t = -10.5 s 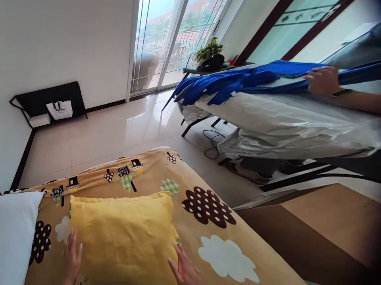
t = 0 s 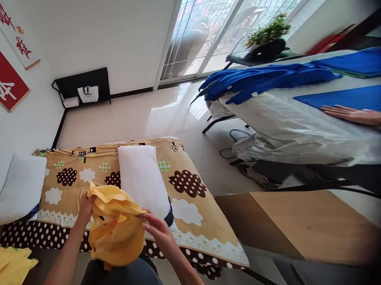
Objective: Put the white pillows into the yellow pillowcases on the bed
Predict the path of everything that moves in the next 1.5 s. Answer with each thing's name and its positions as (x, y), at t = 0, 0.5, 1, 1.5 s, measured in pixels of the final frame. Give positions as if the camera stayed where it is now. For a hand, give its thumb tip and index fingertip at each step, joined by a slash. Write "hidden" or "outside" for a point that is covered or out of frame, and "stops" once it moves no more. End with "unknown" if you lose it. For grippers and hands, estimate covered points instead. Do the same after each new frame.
yellow zippered pillowcase: (116, 226) (82, 184) (51, 192) (51, 201)
left hand: (97, 193)/(96, 191) (68, 191)/(69, 187) (21, 179)/(22, 184) outside
right hand: (144, 221)/(136, 215) (96, 196)/(95, 177) (84, 186)/(90, 191) (96, 179)/(102, 183)

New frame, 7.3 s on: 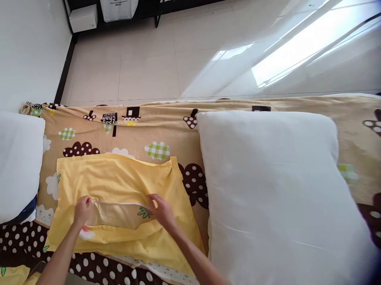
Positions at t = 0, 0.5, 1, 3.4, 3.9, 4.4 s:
yellow zippered pillowcase: (119, 207) (126, 206) (124, 199) (124, 201) (125, 202) (135, 171)
left hand: (89, 199)/(91, 200) (64, 162)/(62, 164) (63, 152)/(58, 152) (109, 200)/(110, 195) (65, 164)/(58, 165) (67, 127)/(57, 129)
right hand: (151, 197)/(147, 194) (175, 158)/(177, 160) (183, 150)/(189, 147) (140, 205)/(134, 196) unknown

